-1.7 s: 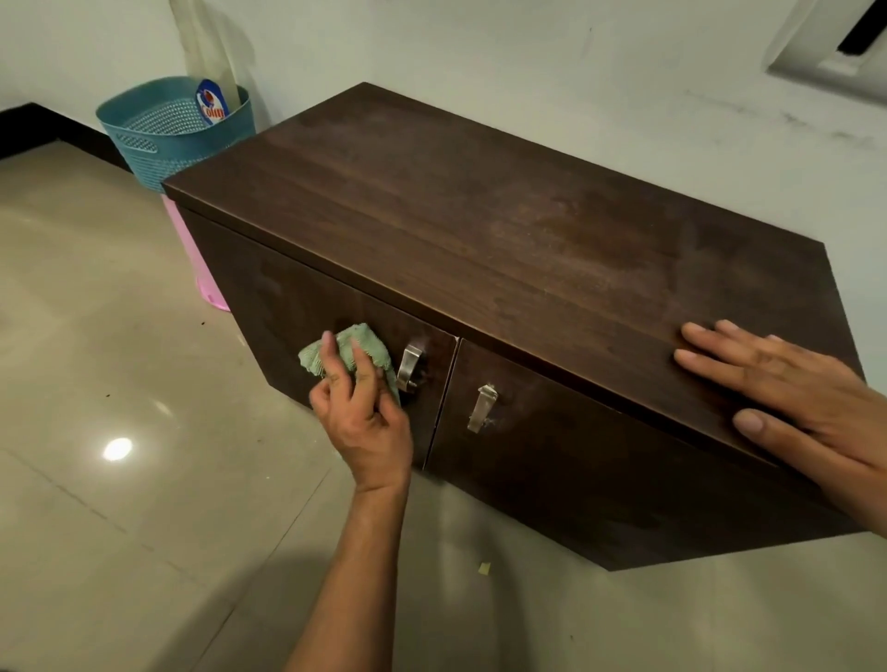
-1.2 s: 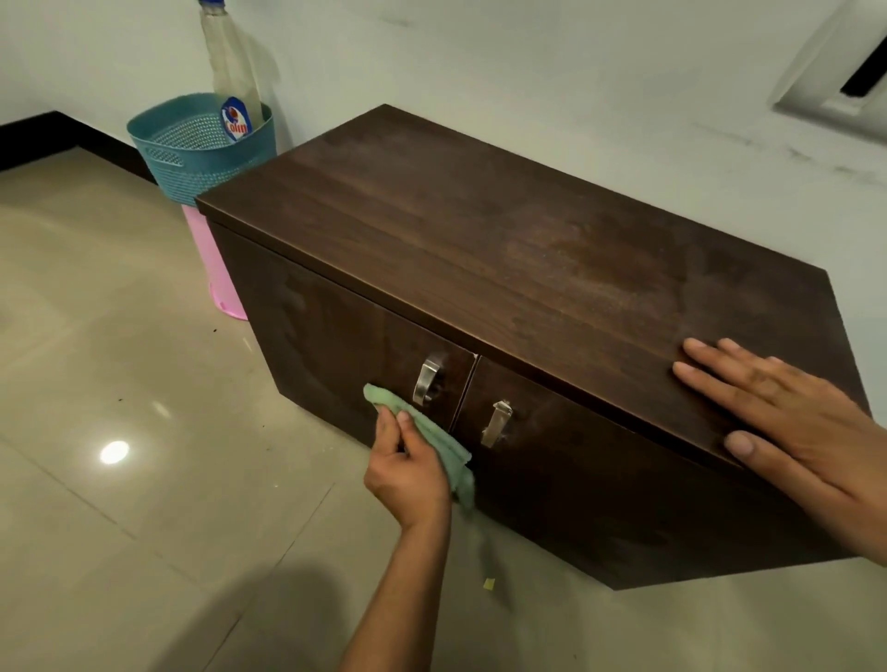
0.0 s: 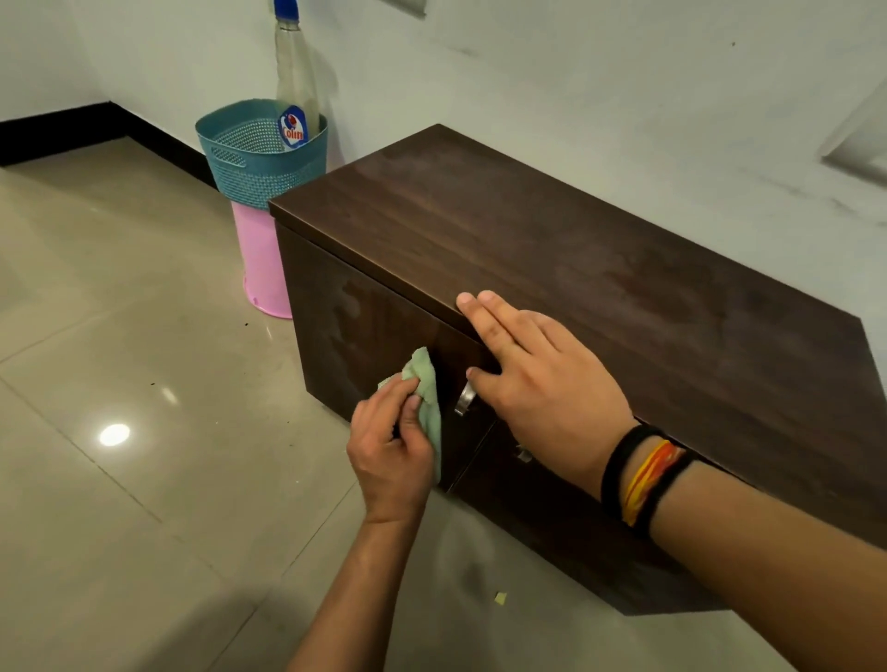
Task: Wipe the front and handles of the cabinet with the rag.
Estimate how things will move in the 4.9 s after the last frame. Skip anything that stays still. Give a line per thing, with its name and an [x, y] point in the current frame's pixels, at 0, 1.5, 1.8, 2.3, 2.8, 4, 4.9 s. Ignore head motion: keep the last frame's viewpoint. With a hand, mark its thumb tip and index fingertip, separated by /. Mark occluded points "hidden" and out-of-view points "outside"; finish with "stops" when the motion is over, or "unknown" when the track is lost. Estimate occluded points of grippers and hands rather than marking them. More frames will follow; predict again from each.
light green rag: [421, 399] [465, 412] [471, 410] [467, 424] [480, 431] [532, 450] [531, 475]
left hand: [409, 396]/[409, 375] [457, 398]/[456, 403] [462, 383]/[464, 393] [457, 419]/[448, 398] [468, 391]/[467, 399] [525, 440]/[527, 429] [516, 461]/[517, 451]
right hand: [497, 385]/[488, 383] [503, 403]/[480, 385] [497, 399]/[480, 386] [497, 402]/[482, 397] [489, 398]/[478, 387] [578, 438]/[550, 416] [581, 437]/[558, 427]

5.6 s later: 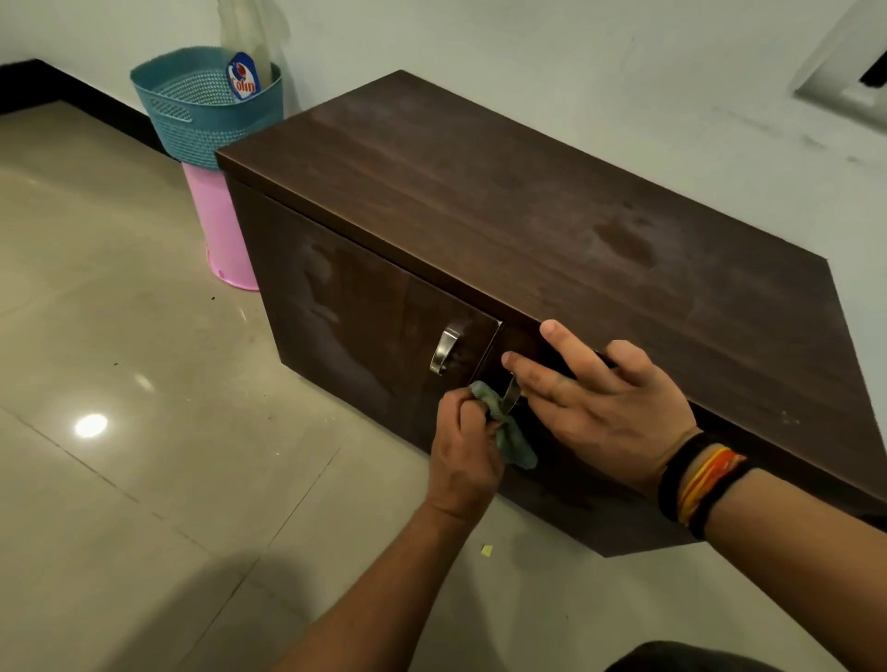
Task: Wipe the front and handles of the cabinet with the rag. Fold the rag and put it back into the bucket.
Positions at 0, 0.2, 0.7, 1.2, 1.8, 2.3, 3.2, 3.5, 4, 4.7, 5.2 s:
light green rag: [504, 427] [526, 422] [505, 431] [502, 428] [439, 336] [705, 233] [726, 193] outside outside outside outside
left hand: [491, 416]/[487, 411] [508, 405]/[496, 392] [489, 421]/[493, 422] [494, 420]/[493, 408] [374, 256]/[392, 271] outside/[673, 183] [656, 112]/[654, 129] outside outside outside outside
right hand: [553, 387]/[535, 377] [555, 380]/[535, 371] [559, 381]/[532, 377] [556, 387]/[531, 378] [499, 311]/[489, 293] [757, 164]/[709, 190] [841, 151]/[801, 141] outside outside outside [376, 6]/outside

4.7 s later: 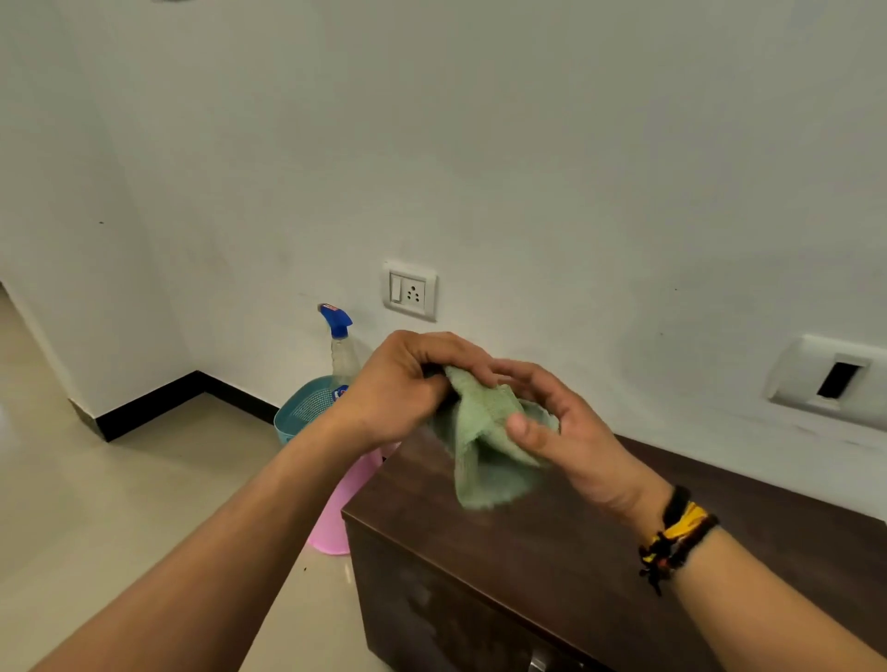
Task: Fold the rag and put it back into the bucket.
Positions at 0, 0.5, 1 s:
light green rag: [488, 438] [447, 452] [323, 365]
left hand: [448, 383]/[488, 380] [435, 459]/[429, 415] [317, 360]/[312, 354]
right hand: [501, 416]/[486, 372] [456, 454]/[465, 436] [467, 448]/[469, 439]

